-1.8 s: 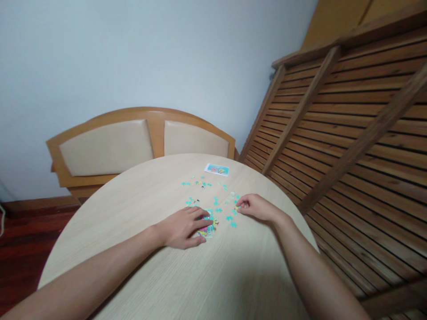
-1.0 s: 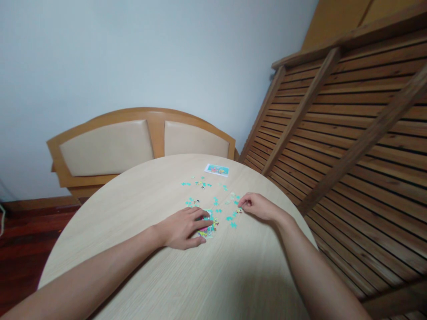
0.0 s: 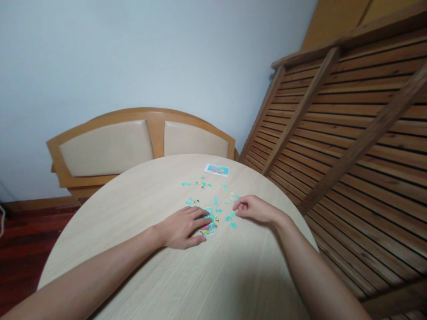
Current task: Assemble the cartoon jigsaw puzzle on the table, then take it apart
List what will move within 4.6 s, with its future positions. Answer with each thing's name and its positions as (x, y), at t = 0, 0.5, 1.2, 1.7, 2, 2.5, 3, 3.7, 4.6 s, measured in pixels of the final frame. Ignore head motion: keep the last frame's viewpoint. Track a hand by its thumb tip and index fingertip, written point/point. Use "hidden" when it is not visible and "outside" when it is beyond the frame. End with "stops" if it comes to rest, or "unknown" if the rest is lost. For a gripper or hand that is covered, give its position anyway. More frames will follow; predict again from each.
yellow and brown puzzle piece: (234, 211) (219, 219) (219, 222) (219, 222) (219, 226) (219, 226) (219, 226) (219, 226) hidden
yellow cartoon face puzzle piece: (197, 183) (197, 183) (197, 183) (197, 183) (197, 183) (197, 183) (194, 182) (218, 210) (216, 215)
right hand: (236, 215)/(234, 213) (219, 217)/(220, 219) (224, 222)/(223, 224) (222, 222)/(222, 223) (229, 229)/(226, 221) (221, 201)/(220, 201) (197, 188)/(194, 185) (223, 211)/(218, 210) (217, 219)/(216, 216)

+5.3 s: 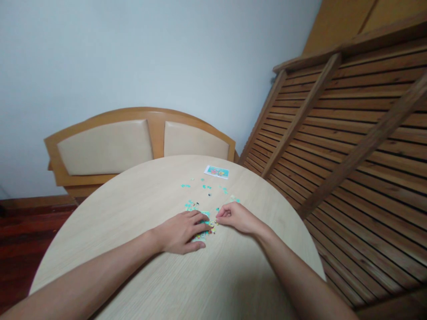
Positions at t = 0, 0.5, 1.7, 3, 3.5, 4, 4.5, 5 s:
yellow and turquoise puzzle piece: hidden hidden (219, 211) (220, 218) (218, 223) stops
right hand: (214, 221)/(216, 221) (214, 223)/(216, 225) (220, 209)/(217, 209) (221, 221)/(217, 220) (225, 227)/(217, 228) (222, 227)/(217, 223) (220, 227)/(218, 230) (224, 230)/(227, 235)

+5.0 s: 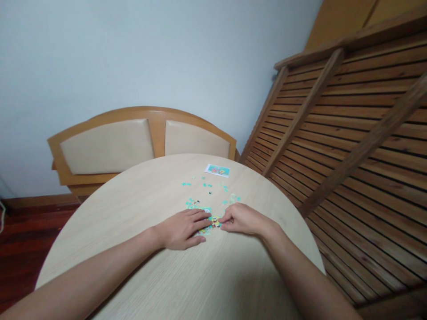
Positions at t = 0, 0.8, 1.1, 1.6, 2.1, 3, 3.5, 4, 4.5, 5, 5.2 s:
partly assembled cartoon puzzle: (206, 222) (206, 222) (206, 222) (206, 222) (206, 222) (202, 209) (203, 209) (203, 211) (204, 212) stops
puzzle piece with black spot: (198, 202) (198, 202) (198, 202) (198, 202) (200, 203) (209, 214) (215, 221) (220, 222) (219, 220) stops
left hand: (206, 242)/(217, 224) (206, 241)/(215, 225) (206, 241)/(215, 225) (196, 213)/(200, 211) (199, 214)/(203, 209) (199, 222)/(206, 216) (199, 224)/(207, 214) (200, 225)/(208, 218) stops

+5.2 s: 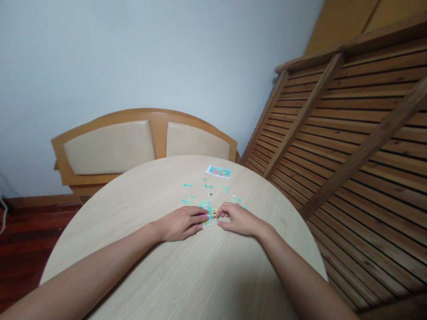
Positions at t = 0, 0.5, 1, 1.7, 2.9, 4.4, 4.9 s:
puzzle piece with black spot: (211, 194) (211, 194) (211, 194) (223, 211) (216, 231) (213, 221) (213, 221)
right hand: (220, 224)/(217, 219) (219, 223)/(217, 222) (213, 206)/(210, 195) (226, 214)/(220, 211) (219, 234)/(215, 230) (212, 224)/(211, 224) (213, 205)/(212, 206)

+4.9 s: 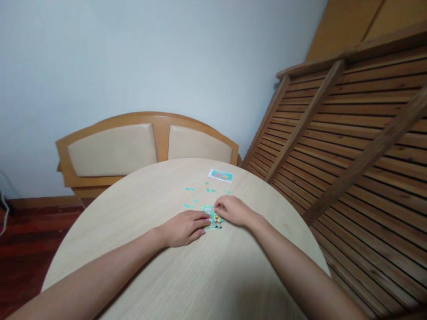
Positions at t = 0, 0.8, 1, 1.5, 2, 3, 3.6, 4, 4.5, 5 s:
green and turquoise puzzle piece: (207, 183) (204, 190) (210, 198) (226, 218) (225, 220) (220, 223) stops
right hand: (216, 210)/(215, 211) (206, 193)/(204, 191) (211, 200)/(209, 199) (228, 216)/(225, 218) (225, 222)/(226, 219) (222, 225)/(220, 223) (221, 225)/(221, 228) (218, 224)/(218, 226) (203, 192)/(202, 191) (204, 194)/(200, 194)

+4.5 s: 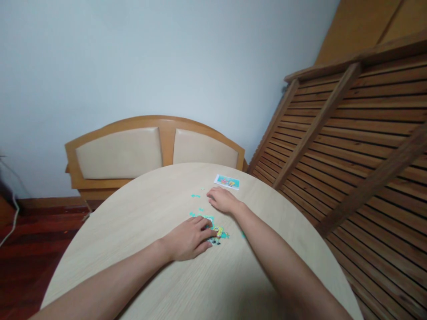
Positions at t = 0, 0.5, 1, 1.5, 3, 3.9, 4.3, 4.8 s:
pale cream puzzle piece: (207, 195) (207, 198) (233, 231) (234, 236) (228, 244) (230, 249) stops
left hand: (212, 245)/(218, 236) (211, 244)/(218, 237) (212, 245)/(218, 238) (213, 245)/(220, 238) (213, 247)/(222, 240) (214, 250)/(224, 245) stops
right hand: (210, 200)/(208, 199) (210, 202)/(206, 202) (236, 230)/(231, 234) (238, 239)/(232, 235) (230, 246)/(233, 249) (257, 224)/(256, 225) (250, 238)/(248, 231) (250, 238)/(243, 231)

